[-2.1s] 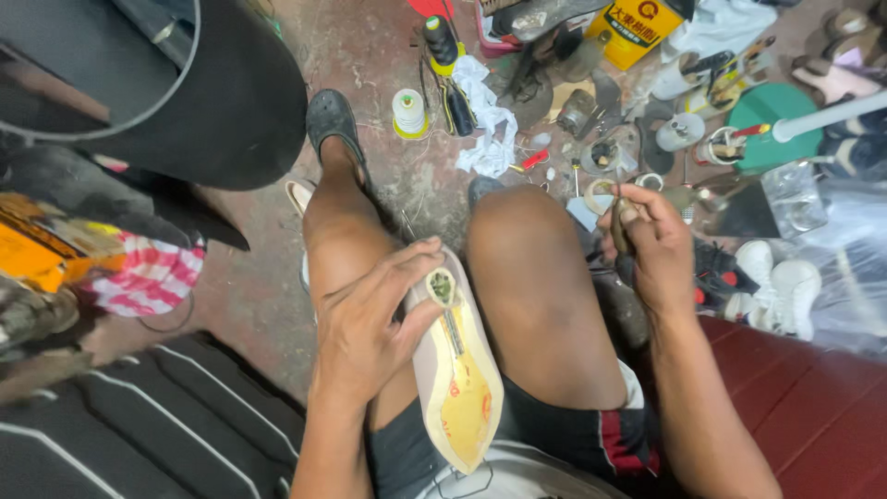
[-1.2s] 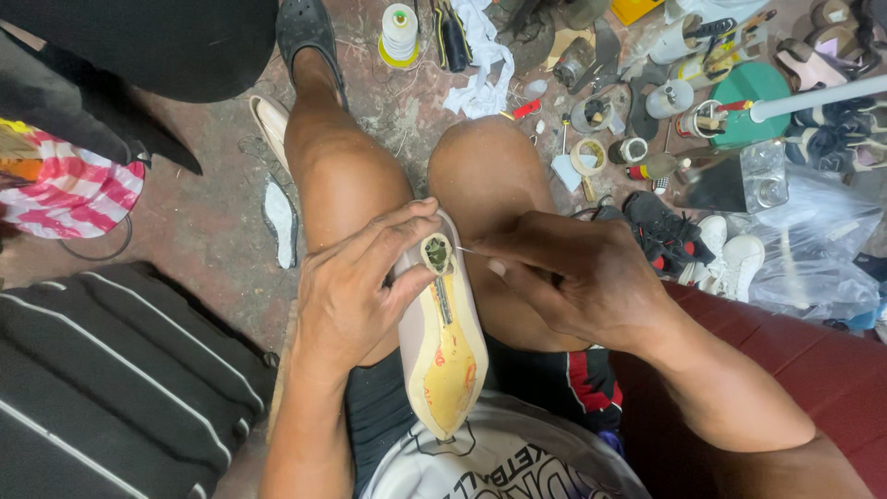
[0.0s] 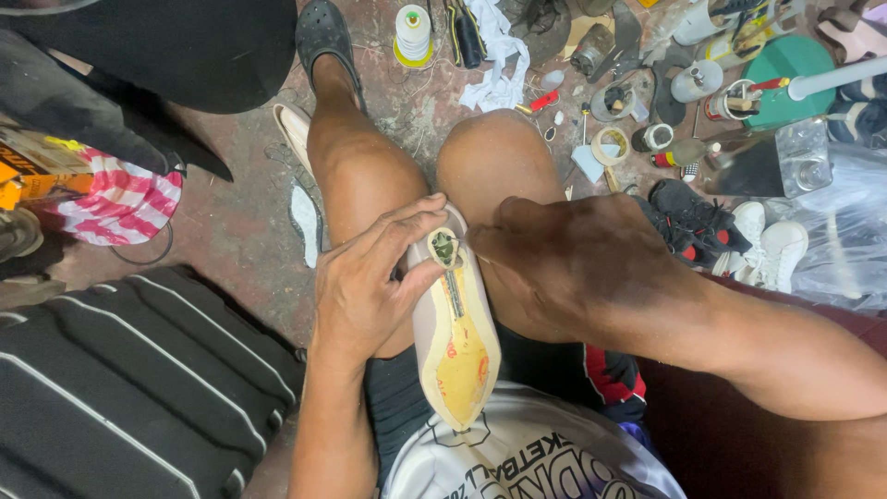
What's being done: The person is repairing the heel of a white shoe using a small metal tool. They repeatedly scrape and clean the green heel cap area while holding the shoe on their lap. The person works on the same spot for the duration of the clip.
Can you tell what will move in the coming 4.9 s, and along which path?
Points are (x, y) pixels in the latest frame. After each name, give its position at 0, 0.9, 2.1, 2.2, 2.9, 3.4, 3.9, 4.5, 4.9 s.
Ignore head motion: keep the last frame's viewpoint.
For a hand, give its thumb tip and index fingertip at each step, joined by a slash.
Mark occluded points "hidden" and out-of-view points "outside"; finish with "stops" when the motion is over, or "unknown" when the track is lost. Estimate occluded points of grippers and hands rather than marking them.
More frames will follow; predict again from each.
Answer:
pale high-heeled shoe with yellow underside: (456, 322) (454, 321) (456, 341) (458, 338) (448, 354) (429, 360) (429, 349) stops
metal awl with wooden handle: hidden hidden (506, 247) (505, 245) (572, 257) (527, 265) (499, 286) hidden hidden
left hand: (452, 264)/(433, 217) (450, 264)/(432, 218) (445, 274)/(427, 223) (449, 276)/(432, 226) (445, 283)/(427, 228) (444, 298)/(439, 245) (447, 300)/(431, 238) (451, 303)/(433, 247) (450, 298)/(437, 247)
right hand: (490, 280)/(502, 261) (486, 279)/(505, 263) (486, 257)/(471, 245) (478, 260)/(460, 243) (549, 305)/(548, 254) (522, 282)/(506, 250) (501, 292)/(490, 276) (505, 304)/(481, 264) (495, 292)/(474, 269)

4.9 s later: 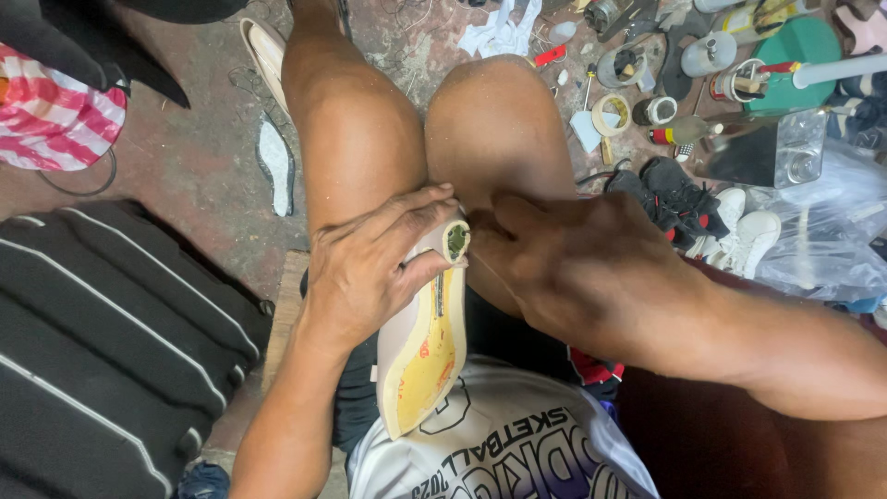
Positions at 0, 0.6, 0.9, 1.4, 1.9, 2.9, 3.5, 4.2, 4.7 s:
pale high-heeled shoe with yellow underside: (425, 322) (426, 328) (429, 330) (431, 330) (430, 341) (429, 333) (431, 335) (432, 337) (445, 337)
metal awl with wooden handle: hidden hidden (503, 217) (505, 201) (534, 210) hidden (517, 245) hidden hidden
right hand: (510, 265)/(490, 238) (501, 241)/(488, 239) (511, 229)/(492, 234) (506, 237)/(467, 233) (521, 239)/(483, 219) (503, 287)/(496, 259) (508, 248)/(474, 238) (512, 249)/(474, 228) (487, 275)/(503, 246)

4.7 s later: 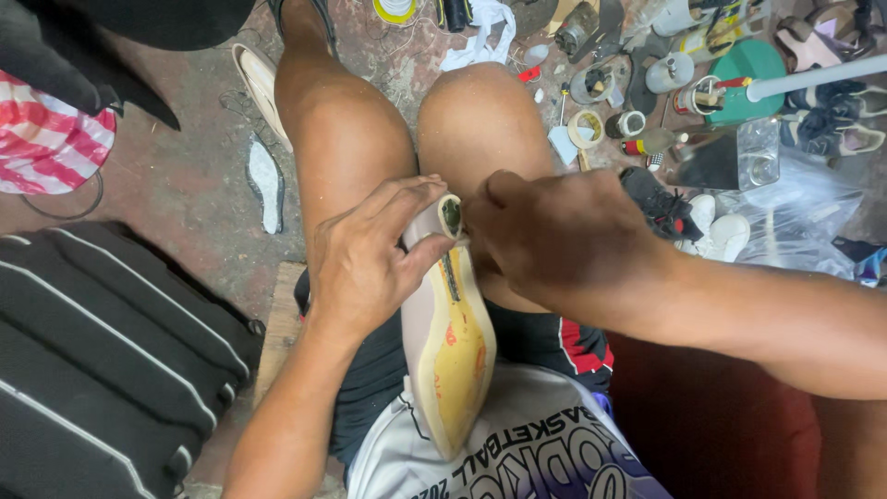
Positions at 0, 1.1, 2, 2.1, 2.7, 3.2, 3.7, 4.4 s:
pale high-heeled shoe with yellow underside: (446, 322) (412, 342) (420, 342) stops
metal awl with wooden handle: hidden (534, 241) (508, 248) (504, 249) (516, 254) (529, 259) (500, 255) hidden
left hand: (451, 244)/(438, 188) (448, 272)/(447, 206) (449, 268)/(449, 214) (449, 267)/(448, 214) (449, 243)/(447, 222) (447, 263)/(445, 211) stops
right hand: (484, 262)/(497, 233) (524, 249)/(497, 221) (503, 253)/(483, 233) (491, 249)/(485, 240) (498, 258)/(507, 250) (520, 269)/(495, 229) (504, 271)/(482, 240) (490, 234)/(496, 238)

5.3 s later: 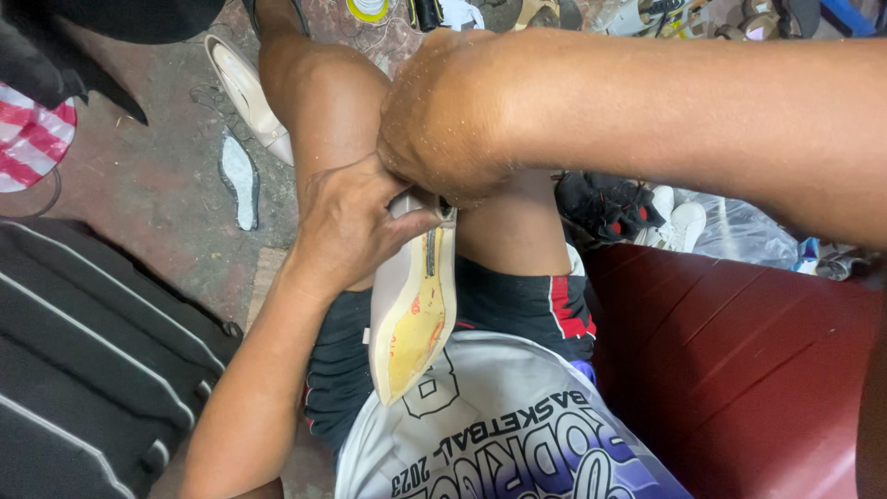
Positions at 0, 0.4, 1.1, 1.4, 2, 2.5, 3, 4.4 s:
pale high-heeled shoe with yellow underside: (414, 294) (413, 293) (414, 294) (440, 267) (452, 237) (444, 243) (453, 247) (462, 240)
metal awl with wooden handle: hidden hidden (462, 141) (526, 164) (492, 210) (457, 203) hidden (496, 205)
left hand: (439, 221)/(429, 183) (437, 228)/(425, 181) (439, 230)/(416, 174) (438, 208)/(416, 149) (431, 198)/(394, 151) (427, 208)/(391, 165) (440, 201)/(415, 160) (440, 201)/(413, 160)
right hand: (460, 186)/(455, 161) (459, 177)/(452, 155) (466, 175)/(450, 157) (505, 188)/(485, 148) (479, 213)/(463, 172) (466, 210)/(447, 178) (468, 203)/(463, 180) (476, 203)/(461, 171)

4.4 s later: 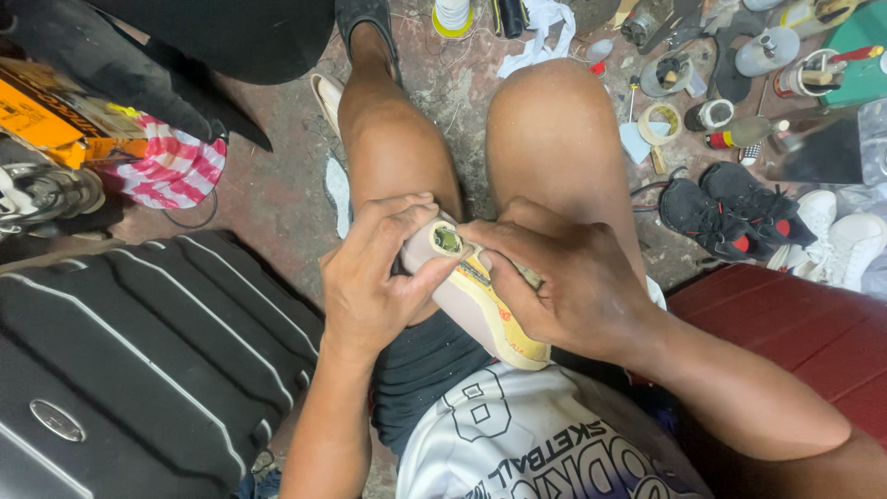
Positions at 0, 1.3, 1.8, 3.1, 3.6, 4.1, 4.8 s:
pale high-heeled shoe with yellow underside: (478, 295) (481, 305) (484, 301) (461, 300) (467, 300) (468, 304) (459, 359)
metal awl with wooden handle: (510, 265) hidden hidden hidden hidden (473, 234) (552, 221)
left hand: (458, 249)/(424, 212) (463, 251)/(441, 206) (454, 252)/(426, 222) (449, 257)/(418, 220) (450, 262)/(419, 224) (449, 269)/(419, 229) (466, 290)/(463, 226)
right hand: (489, 261)/(470, 228) (474, 231)/(483, 216) (469, 227)/(484, 215) (492, 290)/(478, 266) (468, 259)/(476, 256) (483, 249)/(448, 246) (538, 253)/(479, 251)

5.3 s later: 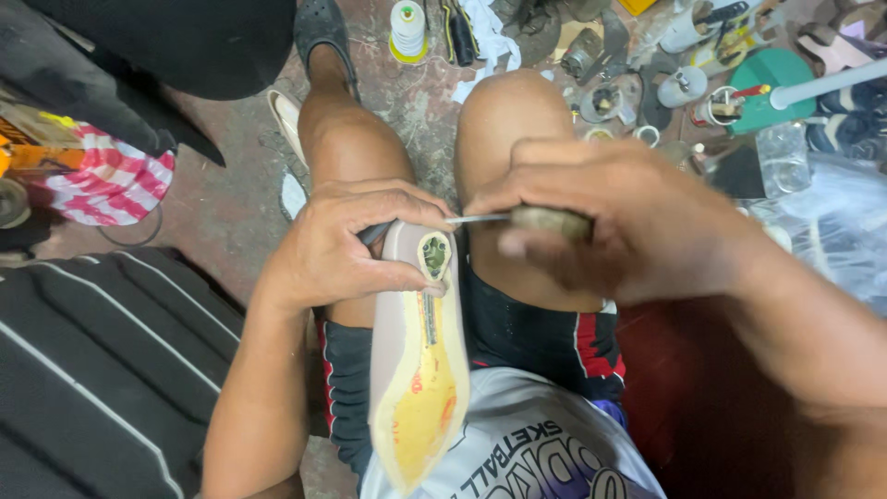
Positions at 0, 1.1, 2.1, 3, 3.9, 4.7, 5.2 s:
pale high-heeled shoe with yellow underside: (419, 349) (399, 338) (402, 343) (408, 343) (402, 340) stops
metal awl with wooden handle: (534, 220) (438, 244) hidden hidden hidden (423, 251) hidden
left hand: (432, 289)/(440, 223) (402, 272)/(390, 229) (405, 280)/(392, 234) (404, 268)/(395, 227) (406, 273)/(390, 231) stops
right hand: (514, 253)/(482, 214) (451, 258)/(428, 234) (446, 277)/(439, 260) (460, 263)/(459, 254) (463, 246)/(450, 222) (449, 270)/(425, 240) (436, 272)/(431, 254)

